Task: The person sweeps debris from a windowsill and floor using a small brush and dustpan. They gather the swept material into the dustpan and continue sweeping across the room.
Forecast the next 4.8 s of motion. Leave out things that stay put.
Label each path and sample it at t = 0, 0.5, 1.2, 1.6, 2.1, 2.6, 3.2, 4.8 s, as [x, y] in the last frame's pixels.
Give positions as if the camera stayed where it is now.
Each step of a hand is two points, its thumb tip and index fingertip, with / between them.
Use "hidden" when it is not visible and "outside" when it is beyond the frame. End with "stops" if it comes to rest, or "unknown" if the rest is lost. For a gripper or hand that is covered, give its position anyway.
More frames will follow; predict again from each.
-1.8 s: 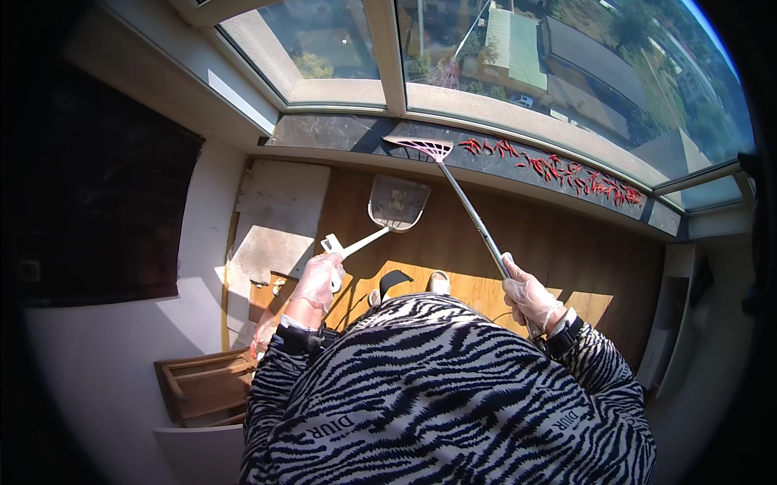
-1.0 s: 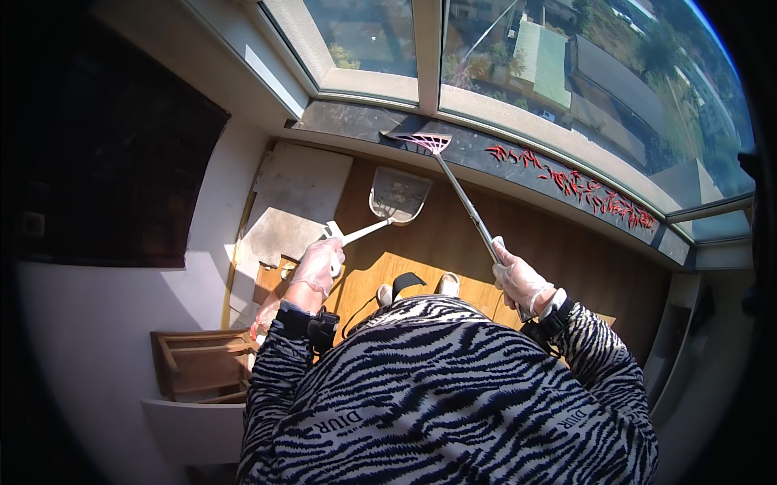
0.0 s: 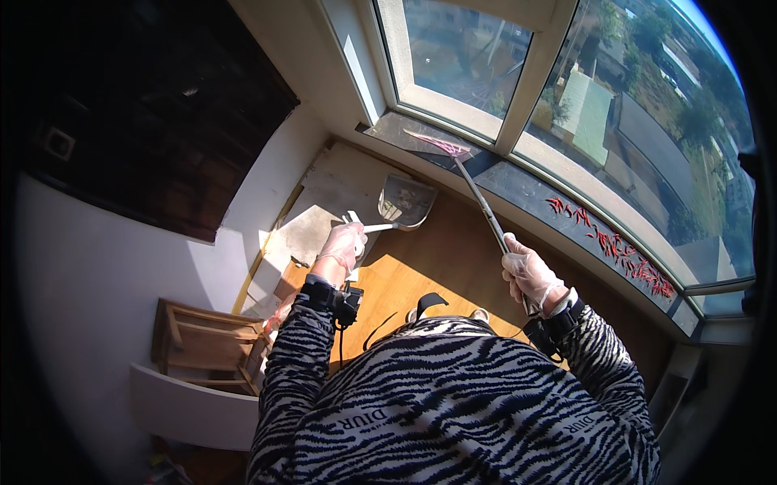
pink broom with metal handle: [483, 206] [419, 70] [340, 30] [283, 36] [280, 46] [276, 44] [249, 56] [295, 37]
white long-handled dustpan: [397, 217] [354, 99] [303, 37] [249, 55] [244, 57] [240, 58] [229, 68] [255, 51]
left hand: [361, 225]/[362, 228] [318, 107]/[319, 110] [275, 50]/[272, 52] [229, 67]/[225, 69] [229, 67]/[224, 68] [224, 68]/[222, 70] [214, 78]/[212, 80] [232, 64]/[229, 67]
right hand: [506, 258]/[500, 247] [416, 78]/[422, 78] [342, 33]/[343, 33] [282, 39]/[282, 38] [277, 49]/[278, 49] [274, 47]/[275, 47] [248, 59]/[248, 57] [293, 40]/[295, 39]

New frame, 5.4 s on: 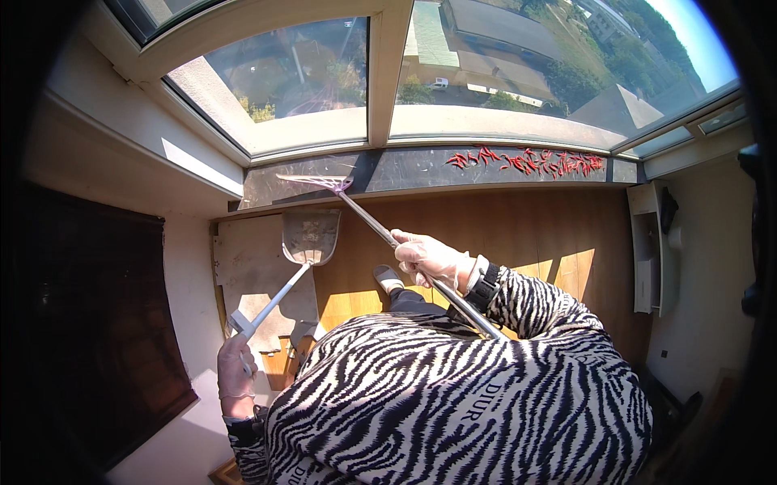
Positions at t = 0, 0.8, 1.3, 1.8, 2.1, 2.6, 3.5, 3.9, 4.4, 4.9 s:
pink broom with metal handle: [390, 240] [586, 295] [670, 261] [677, 217] [677, 216] [676, 221] [680, 228] [690, 253] [702, 267] [722, 222]
white long-handled dustpan: [307, 257] [490, 300] [630, 272] [654, 220] [657, 217] [652, 214] [661, 216] [685, 216] [697, 215] [710, 205]
left hand: [241, 335]/[242, 344] [444, 378]/[443, 383] [618, 313]/[617, 316] [653, 247]/[653, 249] [655, 242]/[656, 243] [651, 240]/[651, 243] [665, 239]/[665, 241] [690, 227]/[690, 230] [696, 215]/[695, 216] [710, 201]/[710, 203]
right hand: [401, 258]/[388, 244] [597, 307]/[581, 293] [675, 268]/[667, 259] [683, 223]/[674, 216] [682, 222]/[673, 214] [685, 229]/[674, 223] [683, 233]/[681, 232] [688, 254]/[691, 255] [703, 271]/[704, 273] [724, 228]/[723, 228]

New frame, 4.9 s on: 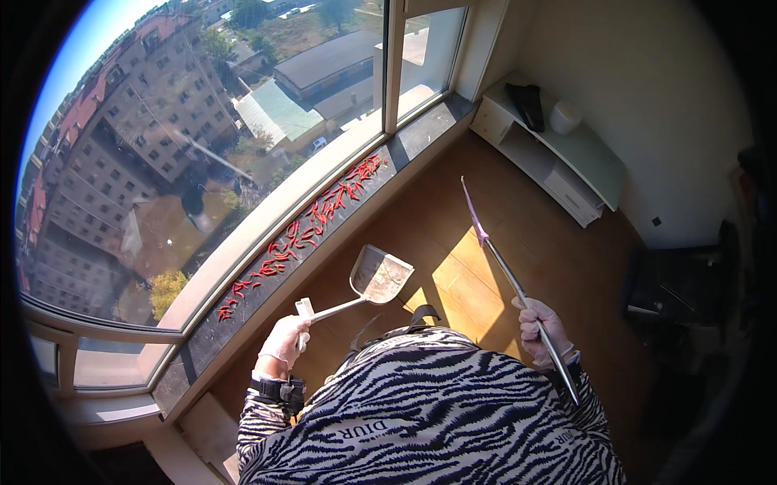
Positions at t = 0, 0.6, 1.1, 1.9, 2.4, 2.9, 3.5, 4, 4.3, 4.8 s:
pink broom with metal handle: [511, 279] [502, 56] [498, 27] [493, 11] [485, 6] [479, 4] [497, 11] [503, 13] [503, 12] [509, 12]
white long-handled dustpan: [368, 292] [433, 74] [461, 42] [473, 38] [467, 28] [468, 32] [476, 30] [480, 30] [482, 28] [488, 24]
left hand: [305, 320]/[302, 329] [405, 79]/[403, 83] [450, 44]/[449, 46] [474, 40]/[476, 41] [470, 30]/[471, 30] [474, 33]/[475, 34] [479, 31]/[480, 31] [482, 29]/[483, 30] [483, 27]/[485, 27] [489, 21]/[489, 22]
right hand: [528, 300]/[521, 304] [503, 58]/[507, 60] [509, 24]/[505, 27] [498, 6]/[492, 10] [484, 7]/[482, 6] [477, 5]/[476, 5] [497, 11]/[496, 10] [502, 12]/[501, 12] [502, 11]/[501, 12] [509, 11]/[508, 11]

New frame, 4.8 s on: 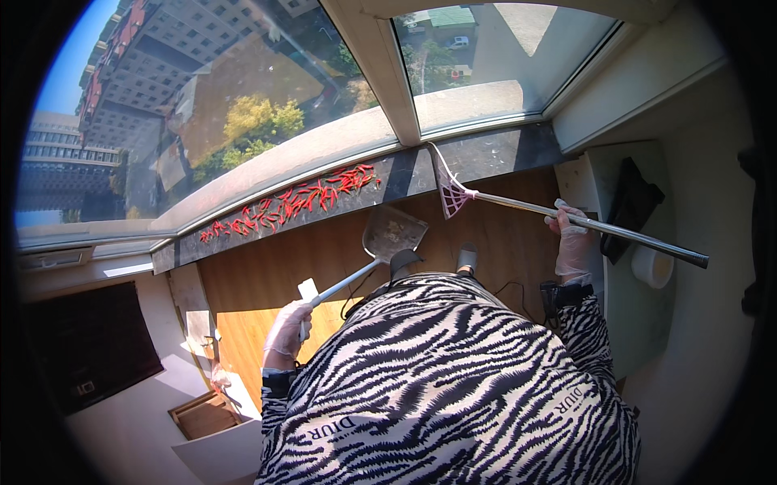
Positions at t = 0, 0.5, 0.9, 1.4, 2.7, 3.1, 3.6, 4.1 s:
pink broom with metal handle: [554, 213] [627, 228] [644, 219] [619, 205] [624, 240] [560, 360] [532, 361] [549, 330]
white long-handled dustpan: [382, 253] [442, 242] [448, 248] [451, 241] [502, 293] [440, 376] [416, 376] [433, 377]
left hand: [308, 306]/[305, 311] [356, 299]/[351, 303] [357, 306]/[355, 311] [359, 298]/[358, 300] [432, 358]/[430, 360] [374, 422]/[374, 422] [355, 415]/[355, 417] [364, 417]/[364, 415]
right hand: [558, 211]/[558, 207] [624, 224]/[625, 220] [637, 210]/[641, 207] [616, 205]/[619, 191] [620, 246]/[618, 240] [554, 368]/[556, 361] [534, 365]/[528, 362] [543, 329]/[538, 327]

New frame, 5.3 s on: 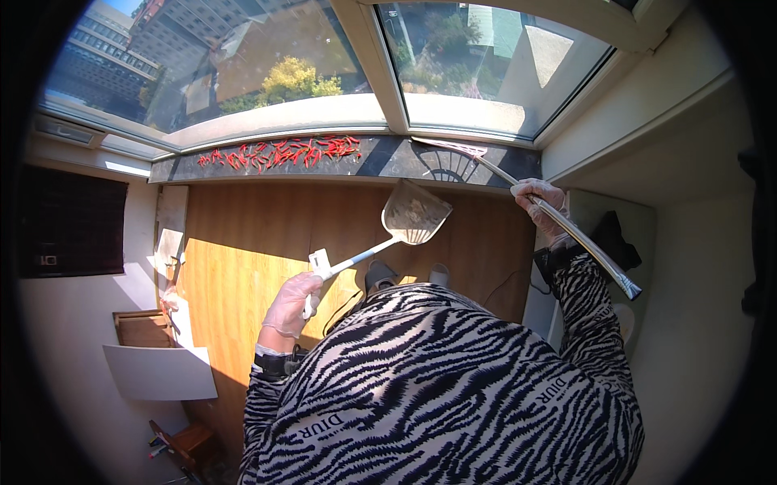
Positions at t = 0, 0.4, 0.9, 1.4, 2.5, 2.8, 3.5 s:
pink broom with metal handle: [522, 188] [514, 226] [532, 184] [541, 161] [509, 214] [581, 213] [665, 252]
white long-handled dustpan: [402, 232] [398, 228] [403, 228] [407, 229] [397, 221] [452, 212] [527, 214]
left hand: [319, 279]/[322, 280] [312, 276]/[316, 275] [318, 277]/[320, 275] [322, 276]/[324, 275] [311, 273]/[315, 271] [363, 264]/[364, 263] [457, 242]/[452, 244]
right hand: [519, 199]/[521, 194] [512, 235]/[512, 229] [526, 189]/[528, 185] [540, 167]/[541, 164] [502, 220]/[504, 215] [578, 219]/[580, 215] [661, 242]/[661, 244]

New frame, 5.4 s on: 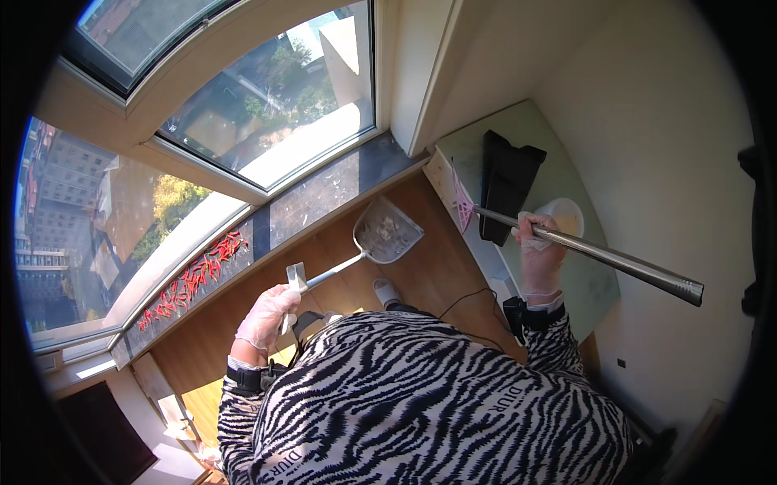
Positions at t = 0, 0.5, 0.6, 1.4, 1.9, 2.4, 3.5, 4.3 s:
pink broom with metal handle: [538, 230] [584, 201] [576, 200] [582, 182] [572, 159] [586, 202] [565, 189] [519, 211]
white long-handled dustpan: [371, 247] [461, 226] [466, 213] [459, 211] [471, 197] [471, 187] [443, 193] [420, 218]
left hand: [302, 298]/[303, 298] [392, 262]/[386, 268] [401, 246]/[395, 252] [396, 242]/[389, 247] [414, 227]/[407, 232] [414, 219]/[407, 222] [391, 227]/[387, 232] [358, 251]/[356, 255]
right hand: [526, 224]/[528, 226] [573, 192]/[575, 194] [566, 192]/[569, 192] [571, 174]/[572, 175] [558, 153]/[562, 154] [574, 195]/[576, 195] [551, 186]/[555, 184] [508, 205]/[510, 204]

